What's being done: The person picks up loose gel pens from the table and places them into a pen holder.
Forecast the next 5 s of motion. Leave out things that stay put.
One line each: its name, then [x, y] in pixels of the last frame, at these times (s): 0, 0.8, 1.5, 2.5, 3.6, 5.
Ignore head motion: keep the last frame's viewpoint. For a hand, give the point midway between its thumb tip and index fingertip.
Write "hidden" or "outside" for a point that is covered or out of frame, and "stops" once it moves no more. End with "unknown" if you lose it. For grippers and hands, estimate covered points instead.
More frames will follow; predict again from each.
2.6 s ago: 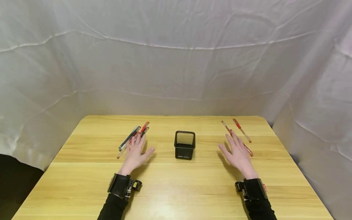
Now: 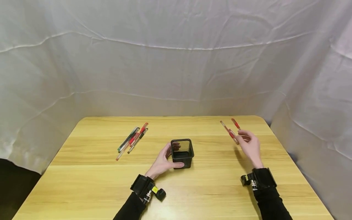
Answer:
red gel pen: [241, 143] [241, 143] [240, 142] [240, 132] [241, 129] [219, 127]
right hand: [238, 133] [242, 134] [247, 150] [246, 141] [252, 126] [224, 120]

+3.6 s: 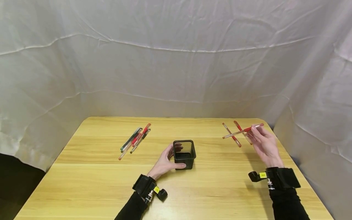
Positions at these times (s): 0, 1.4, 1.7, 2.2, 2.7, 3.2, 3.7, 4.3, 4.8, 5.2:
red gel pen: [243, 131] [221, 129] [210, 129] [199, 132] [193, 138] [188, 150] stops
right hand: [254, 128] [226, 122] [214, 122] [202, 125] [194, 133] [198, 134] [213, 134] [227, 135] [233, 138] [235, 139]

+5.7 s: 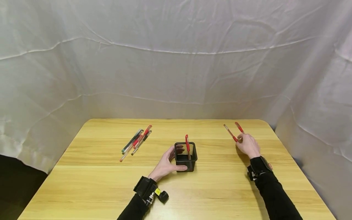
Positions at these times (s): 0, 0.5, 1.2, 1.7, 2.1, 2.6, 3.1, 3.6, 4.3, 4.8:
red gel pen: [233, 136] [233, 136] [231, 142] [231, 144] [231, 145] [232, 145] [234, 143] [235, 139] [227, 139] [216, 136]
right hand: [238, 141] [237, 144] [236, 151] [237, 152] [239, 153] [239, 152] [240, 147] [242, 138] [233, 133] [222, 131]

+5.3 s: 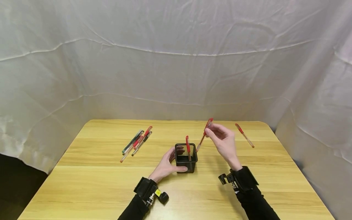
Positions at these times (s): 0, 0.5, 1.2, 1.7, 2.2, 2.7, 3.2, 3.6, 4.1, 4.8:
red gel pen: [205, 135] [199, 136] [193, 142] [191, 152] stops
right hand: [208, 129] [201, 129] [194, 135] [194, 141] [209, 140] [224, 140] [231, 140] [238, 138] [238, 142] [235, 147]

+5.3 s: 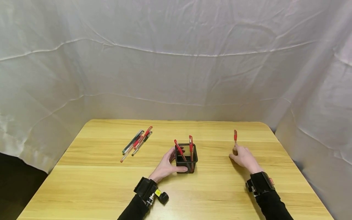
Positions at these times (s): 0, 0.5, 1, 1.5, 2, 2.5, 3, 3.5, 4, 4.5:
red gel pen: [235, 144] [230, 150] [229, 154] [230, 155] [231, 157] [231, 155] [229, 148] [226, 143] [216, 143] [205, 140]
right hand: [233, 155] [229, 160] [231, 154] [229, 156] [231, 157] [231, 154] [228, 148] [225, 144] [215, 145] [206, 143]

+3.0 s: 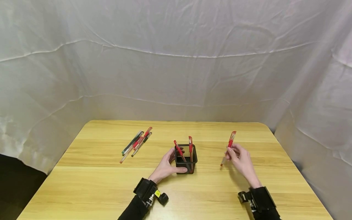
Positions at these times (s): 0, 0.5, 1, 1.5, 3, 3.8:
red gel pen: [228, 149] [225, 144] [215, 143] [205, 141] [184, 153] [184, 153]
right hand: [227, 149] [224, 145] [214, 146] [205, 143] [196, 152] [190, 155]

